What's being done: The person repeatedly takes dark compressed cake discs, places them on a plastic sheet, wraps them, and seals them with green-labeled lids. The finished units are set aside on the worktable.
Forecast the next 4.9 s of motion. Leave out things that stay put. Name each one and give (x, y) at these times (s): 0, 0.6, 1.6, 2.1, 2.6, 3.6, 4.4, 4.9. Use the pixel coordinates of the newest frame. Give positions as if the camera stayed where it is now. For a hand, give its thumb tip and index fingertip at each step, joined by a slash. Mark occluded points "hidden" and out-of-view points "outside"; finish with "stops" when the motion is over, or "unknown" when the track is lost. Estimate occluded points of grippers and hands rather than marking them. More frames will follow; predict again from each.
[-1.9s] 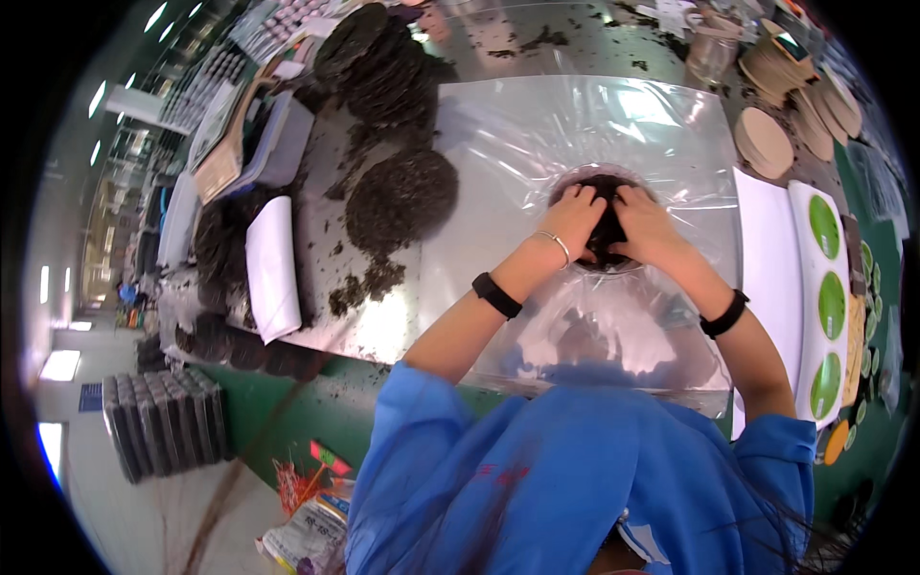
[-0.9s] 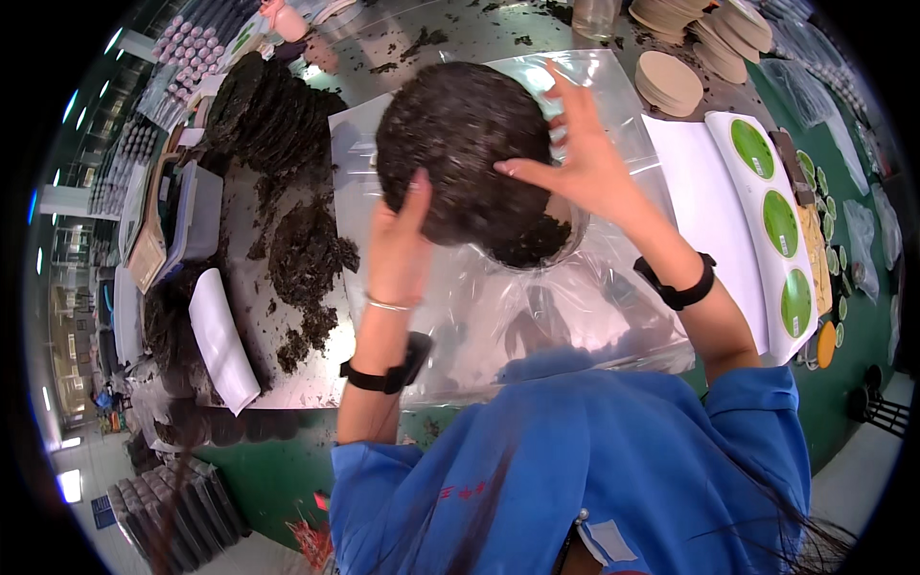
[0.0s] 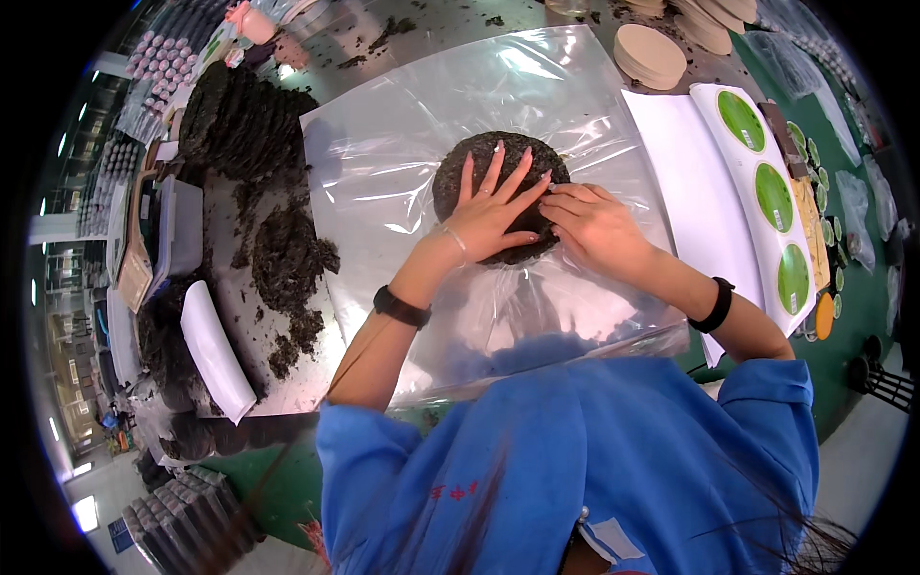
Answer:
dark round seaweed cake: (502, 197) (499, 194) (525, 204) (512, 209) (519, 210) (526, 199) stops
clear plastic wrapping sheet: (496, 216) (495, 219) (501, 190) (513, 174) (535, 200) (523, 195) stops
left hand: (533, 242)/(548, 178) (511, 228)/(530, 182) (488, 197)/(442, 167) (526, 234)/(533, 186) (523, 188)/(531, 167) (509, 201)/(514, 183) unknown
right hand: (558, 233)/(554, 215) (579, 292)/(545, 269) (520, 222)/(535, 232) (530, 209)/(535, 173) (519, 215)/(540, 180) (743, 251)/(783, 232) (768, 298)/(777, 289) (765, 301)/(776, 290)

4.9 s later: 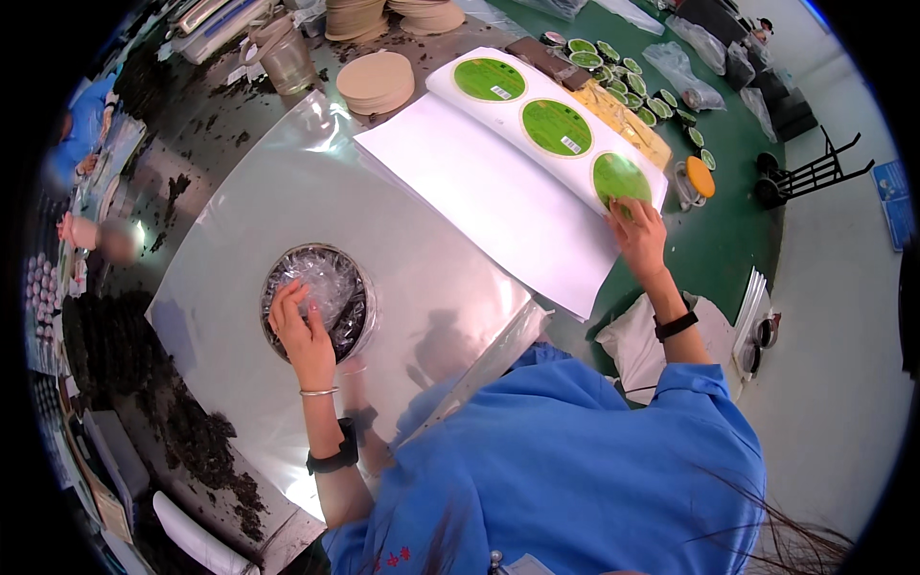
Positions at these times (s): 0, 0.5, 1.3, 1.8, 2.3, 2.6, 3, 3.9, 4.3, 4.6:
clear plastic wrapping sheet: (318, 296) (319, 294) (293, 337) (298, 316) (305, 320) (302, 311) outside hidden hidden hidden
round green label: (622, 184) (696, 154) (276, 319) (297, 303) (306, 310) (302, 305) outside hidden hidden hidden
clear plastic wrapping sheet: (333, 302) (333, 302) (333, 302) (333, 302) (333, 302) (333, 302) (333, 302) (306, 317) stops
left hand: (309, 304)/(304, 289) (314, 303)/(306, 286) (312, 292)/(292, 279) (279, 310)/(267, 303) (269, 322)/(281, 300) (273, 328)/(280, 316) (333, 345)/(304, 331) (420, 451)/(395, 388) (331, 390)/(272, 372) (201, 448)/(190, 469)
right hand: (611, 218)/(614, 201) (716, 162)/(709, 158) (307, 288)/(279, 271) (308, 330)/(280, 290) (331, 258)/(330, 223) (338, 233)/(330, 201) (469, 277)/(416, 205) (381, 334)/(353, 341) (388, 119)/(383, 93) (401, 86)/(396, 76)

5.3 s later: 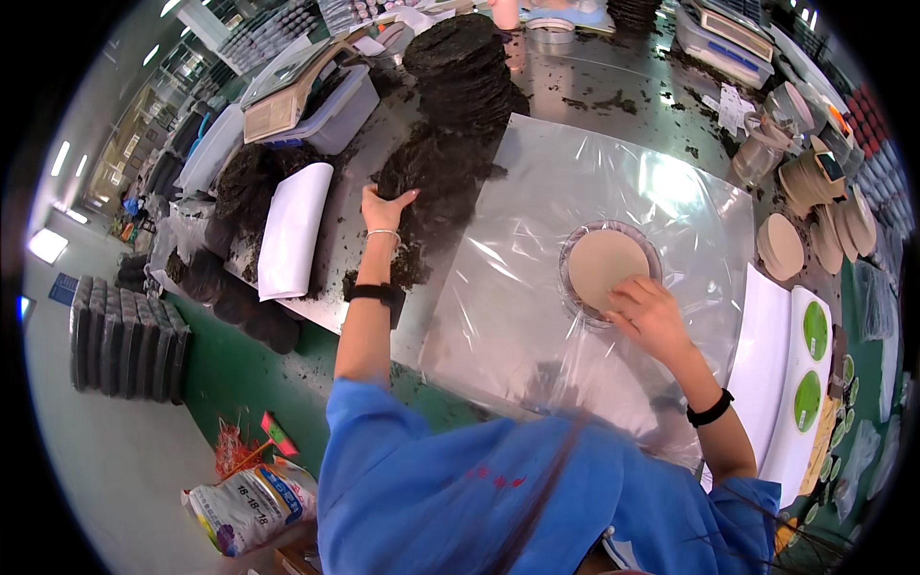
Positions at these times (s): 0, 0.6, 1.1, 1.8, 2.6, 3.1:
dark round seaweed cake: (428, 187) (611, 260) (683, 204) (696, 235) stops
clump of loose dark seaweed: (420, 201) (593, 273) (617, 284) (613, 277) (612, 268) (608, 268)
left hand: (415, 194)/(379, 189) (603, 316)/(609, 283) (600, 303)/(594, 261) (603, 289)/(590, 251) (600, 296)/(582, 244) (402, 179)/(364, 172)
right hand: (619, 310)/(617, 299) (635, 312)/(650, 280) (710, 247)/(722, 235) (626, 279)/(638, 264) (641, 236)/(650, 236) (644, 257)/(665, 225)

